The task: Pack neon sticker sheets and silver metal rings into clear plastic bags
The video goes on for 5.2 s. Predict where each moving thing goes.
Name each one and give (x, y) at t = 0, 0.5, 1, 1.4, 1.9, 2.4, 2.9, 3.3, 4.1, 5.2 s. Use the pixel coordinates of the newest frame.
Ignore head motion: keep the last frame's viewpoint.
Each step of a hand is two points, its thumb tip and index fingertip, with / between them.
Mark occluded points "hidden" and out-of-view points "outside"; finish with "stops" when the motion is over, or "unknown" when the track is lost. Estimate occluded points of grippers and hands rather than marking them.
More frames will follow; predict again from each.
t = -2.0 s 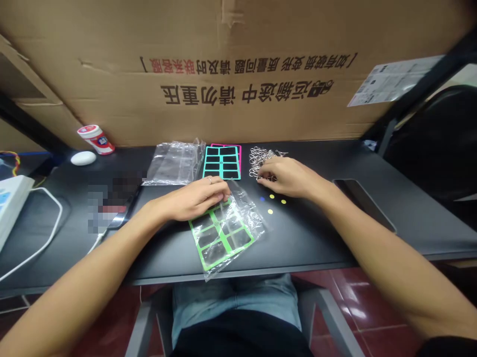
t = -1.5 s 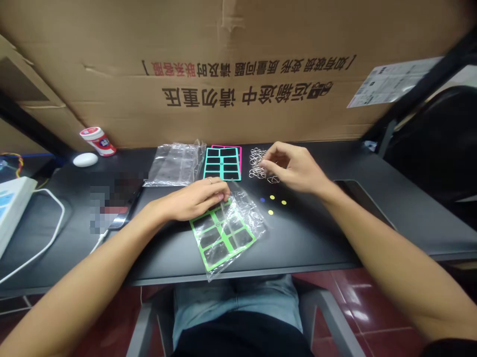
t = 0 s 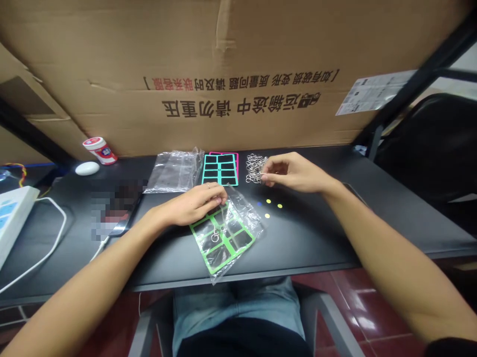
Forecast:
right hand: (261, 181)/(266, 182) (243, 196)/(240, 195) (258, 183)/(254, 178) (263, 178)/(260, 179) (259, 158)/(266, 162) (241, 204)/(230, 201) (257, 180)/(255, 182) (258, 176)/(249, 169) (259, 166)/(262, 167) (245, 220)/(232, 214)

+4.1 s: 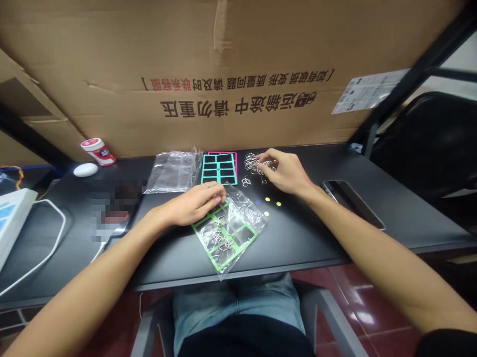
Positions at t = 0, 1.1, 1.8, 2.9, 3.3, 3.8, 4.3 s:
right hand: (258, 166)/(260, 166) (244, 218)/(232, 212) (250, 184)/(247, 185) (253, 174)/(250, 176) (239, 201)/(238, 200) (253, 188)/(247, 185) (248, 187)/(251, 188)

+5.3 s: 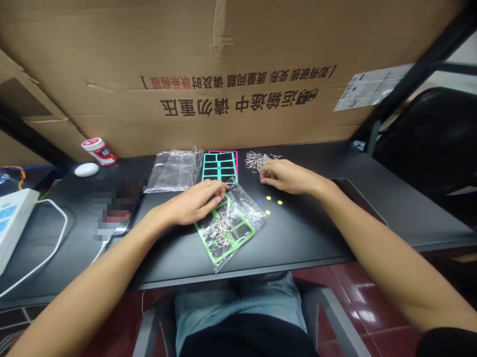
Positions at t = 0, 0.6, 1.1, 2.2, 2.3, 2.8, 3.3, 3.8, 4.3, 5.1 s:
right hand: (262, 181)/(264, 184) (270, 183)/(265, 184) (255, 175)/(253, 174) (273, 174)/(275, 176) (273, 174)/(275, 175) (258, 163)/(261, 162) (263, 170)/(259, 166) (268, 168)/(267, 169) (265, 157)/(268, 160) (273, 172)/(268, 169)

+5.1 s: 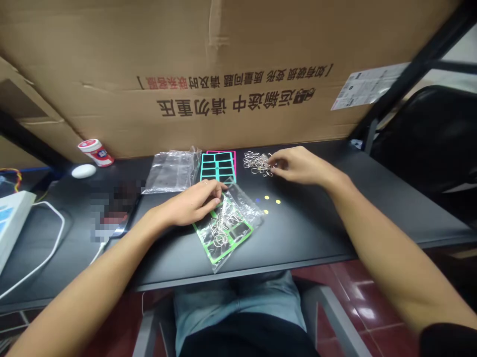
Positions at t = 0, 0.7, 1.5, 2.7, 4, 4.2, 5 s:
clear plastic bag with green sticker sheet: (225, 227) (225, 224) (229, 197) (229, 207) (238, 197) (240, 196) (298, 155)
left hand: (220, 201)/(215, 203) (219, 203)/(217, 204) (214, 189)/(217, 187) (219, 193)/(221, 190) (204, 181)/(210, 185) (215, 183)/(216, 175) (206, 181)/(205, 184)
right hand: (271, 171)/(266, 169) (269, 174)/(270, 177) (245, 180)/(239, 182) (265, 166)/(262, 162) (257, 176)/(252, 184) (250, 188)/(249, 191) (306, 162)/(305, 157)

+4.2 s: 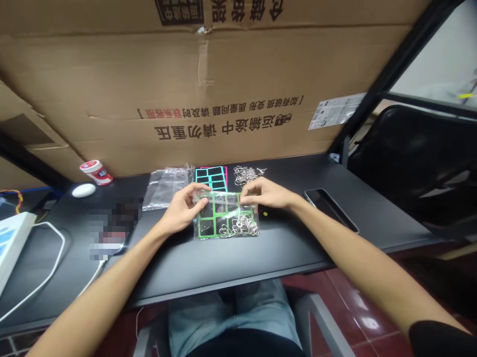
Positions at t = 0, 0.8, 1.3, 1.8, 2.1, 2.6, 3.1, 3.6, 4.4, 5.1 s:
clear plastic bag with green sticker sheet: (227, 215) (283, 171) stops
turquoise sticker sheet: (210, 179) (210, 179) (210, 179) (211, 183) (212, 181) (216, 178) (225, 174) (222, 197) (214, 199) (210, 208)
clear plastic bag: (167, 186) (167, 186) (167, 186) (166, 188) (167, 187) (167, 188) (181, 199) (184, 211) (200, 221) (205, 223)
left hand: (208, 200)/(209, 192) (201, 198)/(200, 200) (179, 188)/(173, 186) (186, 196)/(176, 186) (184, 194)/(176, 188) (177, 195)/(176, 187) (180, 197)/(184, 189) (186, 197)/(186, 199) (199, 191)/(196, 201) (201, 195)/(198, 203)
right hand: (240, 204)/(239, 206) (292, 177)/(291, 172) (247, 176)/(246, 168) (202, 194)/(216, 180) (209, 192)/(221, 178) (219, 184)/(222, 173) (228, 179)/(232, 173) (228, 201)/(227, 192) (221, 198)/(222, 195) (225, 198)/(215, 190)

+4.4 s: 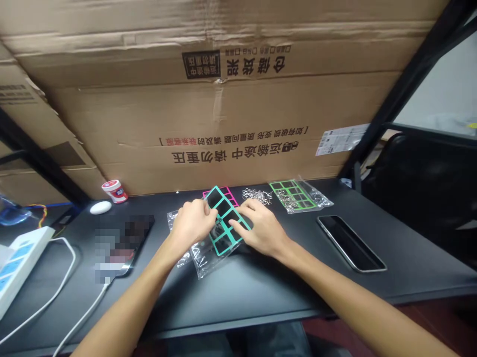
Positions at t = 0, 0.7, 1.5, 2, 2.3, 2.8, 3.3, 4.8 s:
turquoise sticker sheet: (225, 221) (221, 230) (209, 260) (201, 283) (223, 269) (230, 268) (226, 264) (227, 265)
clear plastic bag: (210, 244) (214, 245) (171, 259) (205, 278) (229, 269) (236, 268) stops
silver metal ring: hidden hidden hidden hidden hidden (262, 209) (258, 213) (240, 263)
left hand: (210, 213)/(207, 222) (212, 217)/(208, 224) (184, 232)/(168, 243) (219, 251)/(212, 257) (230, 243)/(225, 248) (224, 244)/(234, 246) (232, 244)/(232, 247) (224, 236)/(231, 236)
right hand: (232, 221)/(233, 218) (236, 221)/(226, 212) (217, 260)/(208, 254) (228, 210)/(219, 208) (265, 204)/(261, 205) (266, 211)/(264, 214) (264, 215)/(259, 215) (261, 219)/(262, 219)

